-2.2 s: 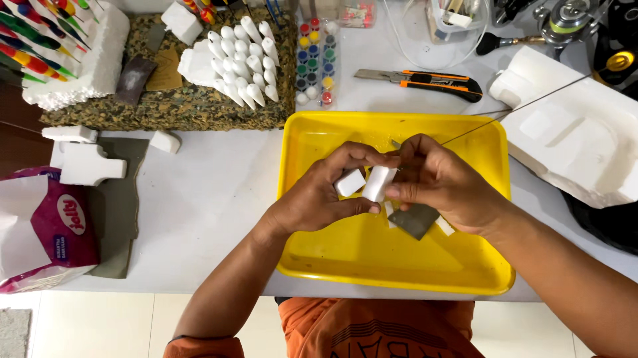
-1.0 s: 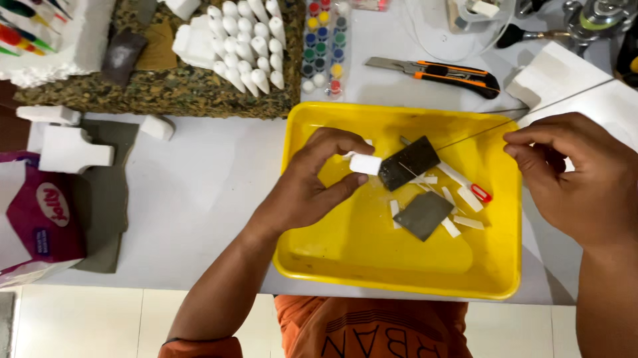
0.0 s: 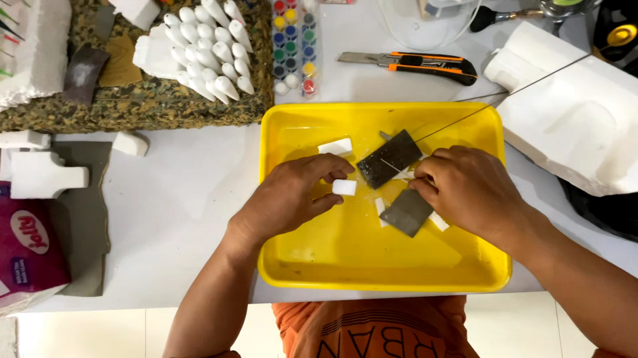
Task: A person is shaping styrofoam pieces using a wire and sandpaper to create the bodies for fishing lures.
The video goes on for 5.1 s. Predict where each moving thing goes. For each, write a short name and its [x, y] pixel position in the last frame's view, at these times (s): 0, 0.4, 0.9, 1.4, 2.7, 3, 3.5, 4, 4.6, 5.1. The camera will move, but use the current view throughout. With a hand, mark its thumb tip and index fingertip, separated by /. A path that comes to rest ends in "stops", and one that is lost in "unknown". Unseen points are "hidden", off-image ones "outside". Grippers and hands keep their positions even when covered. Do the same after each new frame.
small white styrofoam block: [344, 187] [341, 188] [345, 197] stops
thin wooden toothpick: [399, 170] [399, 168] [391, 170] [356, 187] [347, 192] [346, 193] [353, 197] [339, 202] stops
left hand: [338, 200]/[347, 174] [334, 200]/[349, 175] [337, 210]/[348, 189] [337, 211]/[347, 191] [336, 213]/[349, 191] [341, 225]/[351, 185] [344, 217]/[347, 190] stops
right hand: [410, 182]/[423, 178] [420, 182]/[423, 179] [390, 185]/[387, 161] [357, 191]/[351, 185] [349, 198]/[346, 188] [350, 200]/[347, 190] [352, 203]/[354, 194] [344, 206]/[338, 179] [357, 202]/[351, 190] [334, 202]/[377, 194]

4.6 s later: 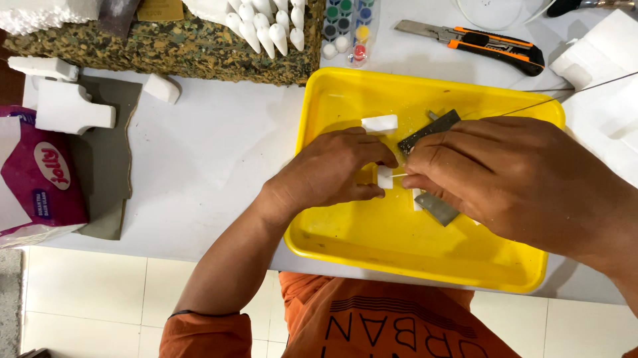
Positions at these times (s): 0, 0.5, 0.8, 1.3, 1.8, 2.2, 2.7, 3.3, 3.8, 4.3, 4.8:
small white styrofoam block: [385, 177] [384, 178] [384, 178] [385, 155] [380, 148] [380, 148] [380, 147] [378, 147] [379, 149] stops
thin wooden toothpick: [401, 175] [402, 174] [402, 173] [392, 152] [389, 148] [387, 145] [385, 141] hidden hidden hidden hidden
left hand: [385, 196]/[394, 167] [385, 196]/[392, 168] [386, 195]/[391, 168] [380, 171]/[396, 136] [378, 162]/[388, 118] [378, 162]/[386, 114] [379, 164]/[386, 117] [377, 163]/[384, 115] [376, 163]/[386, 112] [373, 163]/[387, 108] [375, 165]/[389, 102]
right hand: [418, 178]/[416, 164] [387, 176]/[439, 173] [386, 178]/[450, 173] [406, 132]/[409, 131] [391, 130]/[415, 127] [378, 133]/[424, 135] [399, 128]/[405, 122] [390, 126]/[414, 131] [384, 133]/[431, 136] [386, 135]/[431, 137] [390, 135]/[435, 144]

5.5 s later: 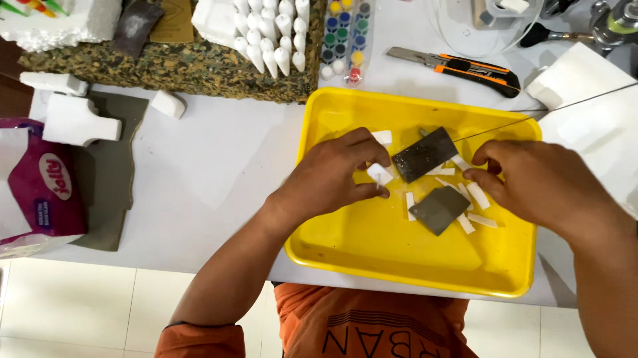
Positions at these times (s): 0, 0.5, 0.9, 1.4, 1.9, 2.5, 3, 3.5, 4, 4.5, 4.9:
small white styrofoam block: [380, 174] [387, 185] [390, 177] [390, 173] [386, 182] [383, 185] [387, 184] [387, 184] [387, 184] hidden hidden
thin wooden toothpick: [378, 186] [383, 205] [380, 206] [375, 201] [375, 207] [373, 215] [379, 211] [379, 211] [379, 211] hidden hidden
slim white knife with red end: [462, 163] [466, 169] [508, 179] [502, 193] [465, 190] [462, 205] stops
orange and black utility knife: [459, 67] [459, 67] [459, 67] [459, 67] [459, 67] [459, 67] [464, 60] [391, 113] [381, 111] [379, 122] [388, 119]
dark rectangular sandpaper piece: [425, 154] [425, 154] [438, 155] [476, 164] stops
long thin metal wire: [543, 112] [543, 112] [541, 118] [549, 124] stops
left hand: [387, 192]/[388, 165] [383, 206]/[385, 185] [386, 198]/[387, 179] [380, 195]/[383, 177] [376, 195]/[385, 179] [360, 198]/[377, 190] [400, 171]/[397, 153] [409, 96]/[418, 101] [399, 96]/[431, 108] [409, 89]/[421, 121] [416, 84]/[435, 120]
right hand: [470, 173]/[488, 170] [470, 184]/[466, 162] [514, 202]/[518, 182] [518, 205]/[513, 187] [469, 206]/[467, 186] [476, 83]/[483, 52] [478, 92]/[495, 72] [467, 143]/[438, 142] [429, 192]/[411, 178] [414, 205]/[410, 220] [432, 205]/[406, 224]

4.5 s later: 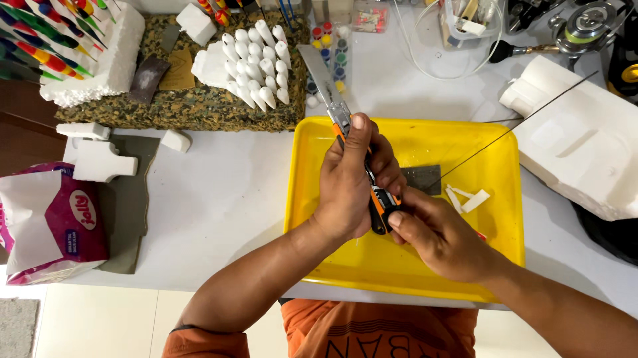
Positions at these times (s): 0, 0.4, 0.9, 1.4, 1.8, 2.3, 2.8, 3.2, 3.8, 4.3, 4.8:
orange and black utility knife: [353, 143] [359, 143] [365, 147] [359, 150] [357, 147] [360, 155] [358, 152] [376, 149] [388, 155] [394, 158] [351, 145]
left hand: [365, 116]/[382, 141] [367, 112]/[389, 140] [368, 118]/[383, 154] [367, 120]/[374, 159] [364, 119]/[376, 154] [372, 125]/[382, 165] [366, 114]/[376, 150] [381, 109]/[391, 143] [388, 106]/[398, 139] [415, 131]/[408, 151] [372, 114]/[377, 142]
right hand: [389, 216]/[389, 231] [403, 215]/[384, 234] [403, 219]/[402, 241] [398, 226]/[405, 255] [397, 221]/[397, 245] [398, 233]/[410, 261] [416, 217]/[394, 230] [411, 226]/[397, 242] [405, 234]/[391, 245] [383, 242]/[396, 252] [402, 219]/[398, 213]

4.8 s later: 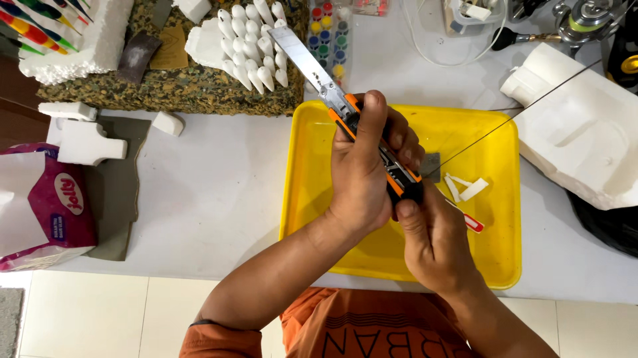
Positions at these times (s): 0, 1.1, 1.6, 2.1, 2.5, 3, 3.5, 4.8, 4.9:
orange and black utility knife: [357, 126] [369, 129] [373, 128] [381, 125] [374, 137] [411, 170] [418, 212] [402, 91] [408, 93]
left hand: [378, 95]/[382, 126] [365, 94]/[390, 130] [382, 96]/[396, 141] [402, 105]/[405, 144] [402, 113]/[393, 165] [443, 181]/[437, 216] [459, 221]/[425, 246] [427, 71]/[420, 118] [434, 80]/[422, 130]
right hand: [404, 206]/[399, 201] [413, 208]/[411, 225] [409, 212]/[411, 230] [406, 214]/[411, 235] [407, 219]/[411, 239] [392, 262]/[413, 281] [464, 295]/[441, 289] [415, 182]/[425, 212] [412, 180]/[417, 212]

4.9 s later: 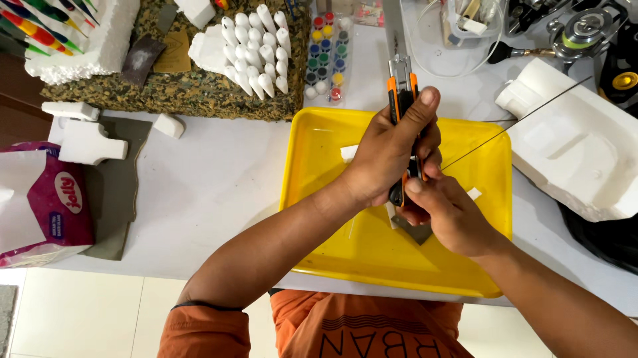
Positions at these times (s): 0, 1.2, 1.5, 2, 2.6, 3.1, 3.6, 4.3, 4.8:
orange and black utility knife: [405, 104] [368, 101] [367, 101] [375, 102] [384, 109] [378, 114] [374, 117] [360, 106] [370, 119]
left hand: [429, 93]/[417, 141] [383, 68]/[383, 108] [384, 71]/[385, 114] [403, 89]/[400, 114] [394, 110]/[417, 111] [386, 108]/[407, 109] [379, 113]/[402, 113] [391, 131]/[387, 88] [396, 144]/[395, 103]
right hand: [407, 189]/[412, 219] [422, 225]/[406, 227] [421, 225]/[399, 225] [428, 201]/[411, 212] [426, 215]/[407, 223] [426, 219]/[412, 234] [419, 218]/[410, 227] [431, 223]/[416, 214] [427, 233]/[412, 215]

